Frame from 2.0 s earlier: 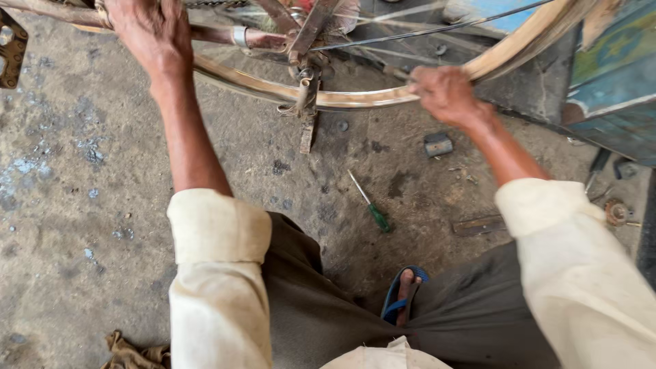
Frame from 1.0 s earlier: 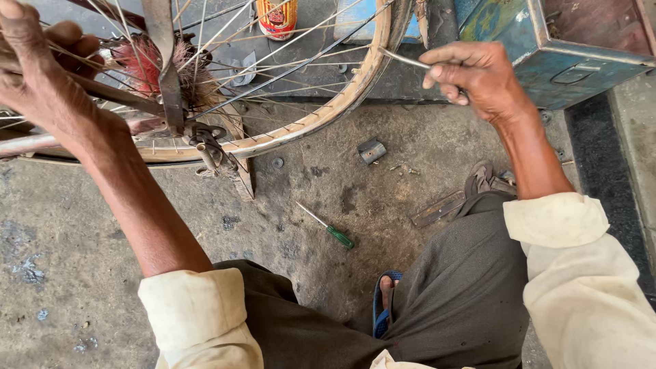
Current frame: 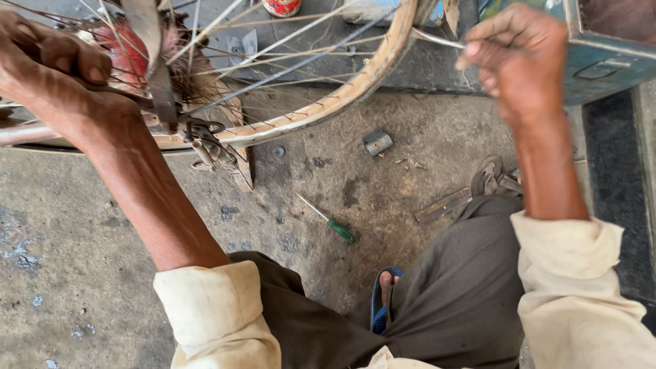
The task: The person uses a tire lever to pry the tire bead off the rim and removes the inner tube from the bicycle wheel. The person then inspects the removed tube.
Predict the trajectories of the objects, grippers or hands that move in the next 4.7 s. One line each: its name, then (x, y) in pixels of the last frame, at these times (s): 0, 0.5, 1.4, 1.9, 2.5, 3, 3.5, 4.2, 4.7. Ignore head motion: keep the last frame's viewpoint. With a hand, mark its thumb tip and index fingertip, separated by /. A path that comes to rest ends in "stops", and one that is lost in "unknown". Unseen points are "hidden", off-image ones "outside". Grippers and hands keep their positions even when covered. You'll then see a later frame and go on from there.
bent metal tire lever: (443, 41) (437, 28) (399, 125) (385, 159) stops
bicycle wheel with worn tire: (200, 62) (200, 51) (209, 56) (198, 71) (200, 64) (189, 67) (197, 51) (169, 59) (194, 51)
left hand: outside/(37, 64) outside/(44, 57) (3, 36)/(54, 46) (0, 37)/(48, 64) (37, 53)/(35, 69) (364, 72)/(355, 44) (358, 73)/(356, 42) (357, 66)/(350, 46) (365, 61)/(360, 47)
right hand: (472, 34)/(471, 39) (477, 22)/(484, 16) (361, 132)/(347, 121) (360, 72)/(406, 32) (368, 86)/(383, 52) (366, 73)/(390, 44) (373, 74)/(395, 44) (367, 72)/(382, 28) (371, 77)/(389, 33)

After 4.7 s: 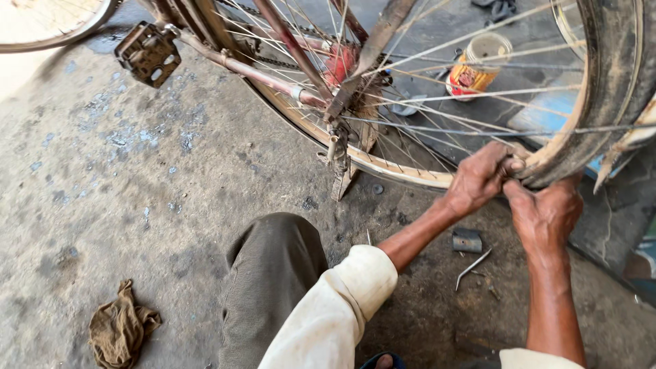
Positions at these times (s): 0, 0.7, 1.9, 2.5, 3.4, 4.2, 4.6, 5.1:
black rubber inner tube: hidden hidden (439, 185) (439, 185) (444, 187) (413, 181) (411, 182) (415, 170)
bicycle wheel with worn tire: (395, 82) (396, 99) (370, 123) (372, 118) (379, 114) (382, 103) (370, 100) (365, 94)
left hand: (514, 164)/(517, 152) (394, 172)/(395, 154) (403, 202)/(409, 180) (403, 194)/(406, 180) (401, 186)/(401, 180) (406, 185)/(402, 182) (414, 182)/(403, 183) (389, 164)/(380, 173)
right hand: (510, 179)/(552, 157) (533, 188)/(585, 170) (392, 229)/(404, 205) (397, 206)/(408, 186) (405, 192)/(415, 188) (406, 222)/(407, 199) (414, 216)/(414, 192) (419, 209)/(433, 198)

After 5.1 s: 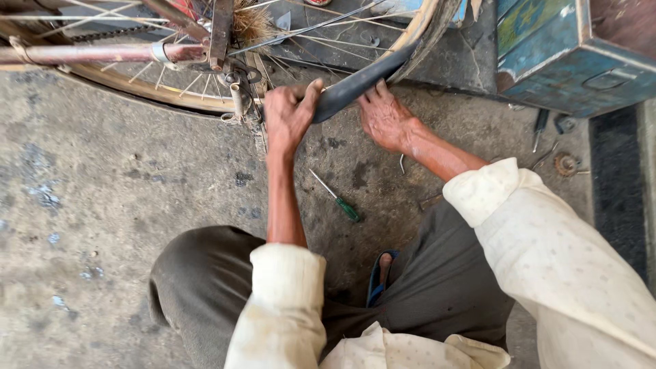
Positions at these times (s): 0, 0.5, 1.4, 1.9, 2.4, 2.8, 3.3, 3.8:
black rubber inner tube: (354, 86) (321, 121) (401, 42) (377, 49) (377, 63) (373, 30) (349, 64) (279, 89)
bicycle wheel with worn tire: (251, 31) (240, 20) (245, 9) (258, 27) (258, 27) (258, 27) (258, 27) (260, 14)
left hand: (321, 95)/(315, 111) (405, 69)/(402, 53) (380, 90)/(361, 76) (76, 1)/outside (66, 4)/outside (91, 23)/outside (122, 22)/(104, 9) outside
right hand: (369, 123)/(373, 106) (362, 129)/(357, 125) (393, 98)/(387, 96) (323, 107)/(313, 110) (344, 128)/(344, 135) (398, 100)/(394, 73) (364, 105)/(359, 115) (329, 142)/(315, 110)

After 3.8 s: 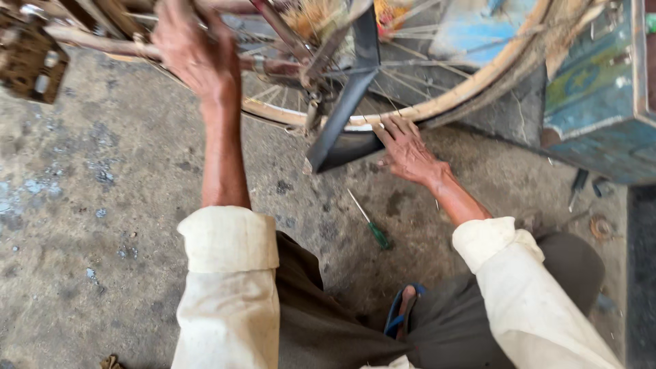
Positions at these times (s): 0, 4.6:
black rubber inner tube: (346, 108) (420, 119)
bicycle wheel with worn tire: (343, 41) (336, 65)
left hand: (204, 6)/outside (203, 19)/(196, 14)
right hand: (382, 163)/(375, 132) (449, 138)/(448, 138)

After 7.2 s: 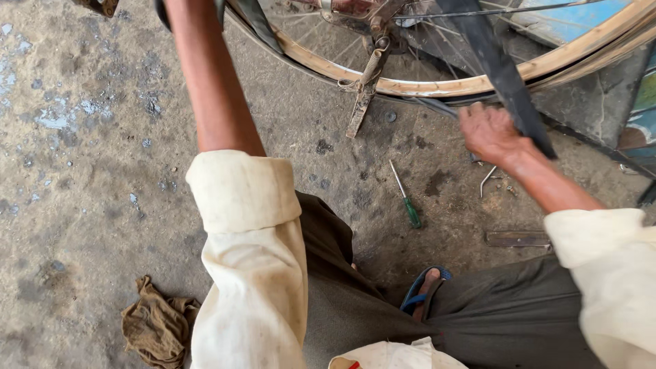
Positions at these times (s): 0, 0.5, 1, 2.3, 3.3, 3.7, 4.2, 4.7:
black rubber inner tube: (504, 77) (492, 116) (588, 94) (521, 90) (401, 129) (558, 88) (559, 90) (569, 88)
bicycle wheel with worn tire: (400, 21) (400, 21) (400, 21) (400, 21) (400, 21) (405, 49) (403, 50) (395, 33)
right hand: (476, 123)/(482, 127) (453, 182)/(459, 189) (569, 149)/(571, 130) (571, 81)/(572, 76) (428, 134)/(429, 111) (530, 130)/(525, 115) (531, 120)/(519, 102) (526, 127)/(520, 93)

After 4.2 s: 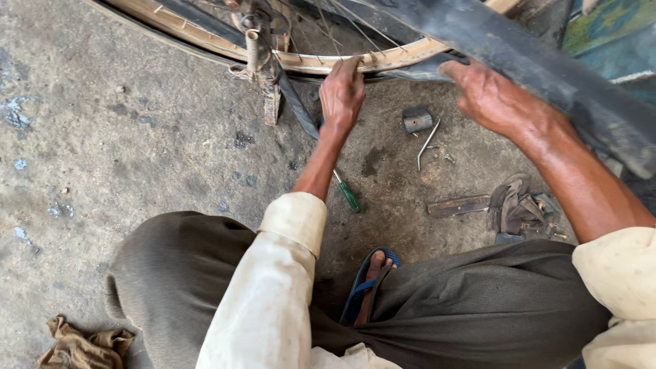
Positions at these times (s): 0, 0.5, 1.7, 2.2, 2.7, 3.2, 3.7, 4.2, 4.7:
black rubber inner tube: (482, 46) (492, 42) (482, 56) (376, 77) stops
bicycle wheel with worn tire: (297, 15) outside (279, 2) (285, 7) outside outside outside outside outside
left hand: (354, 71)/(363, 58) (350, 66)/(371, 36) (378, 56)/(373, 53) (372, 65)/(371, 63) (365, 63)/(364, 62) (376, 55)/(376, 54) (371, 54)/(376, 43) (365, 58)/(372, 45) (375, 50)/(369, 41)
right hand: (454, 84)/(442, 64) (451, 91)/(442, 54) (450, 107)/(449, 90) (453, 73)/(446, 53) (435, 49)/(422, 39) (422, 122)/(400, 111) (422, 141)/(392, 113) (403, 146)/(384, 113) (402, 148)/(386, 117)

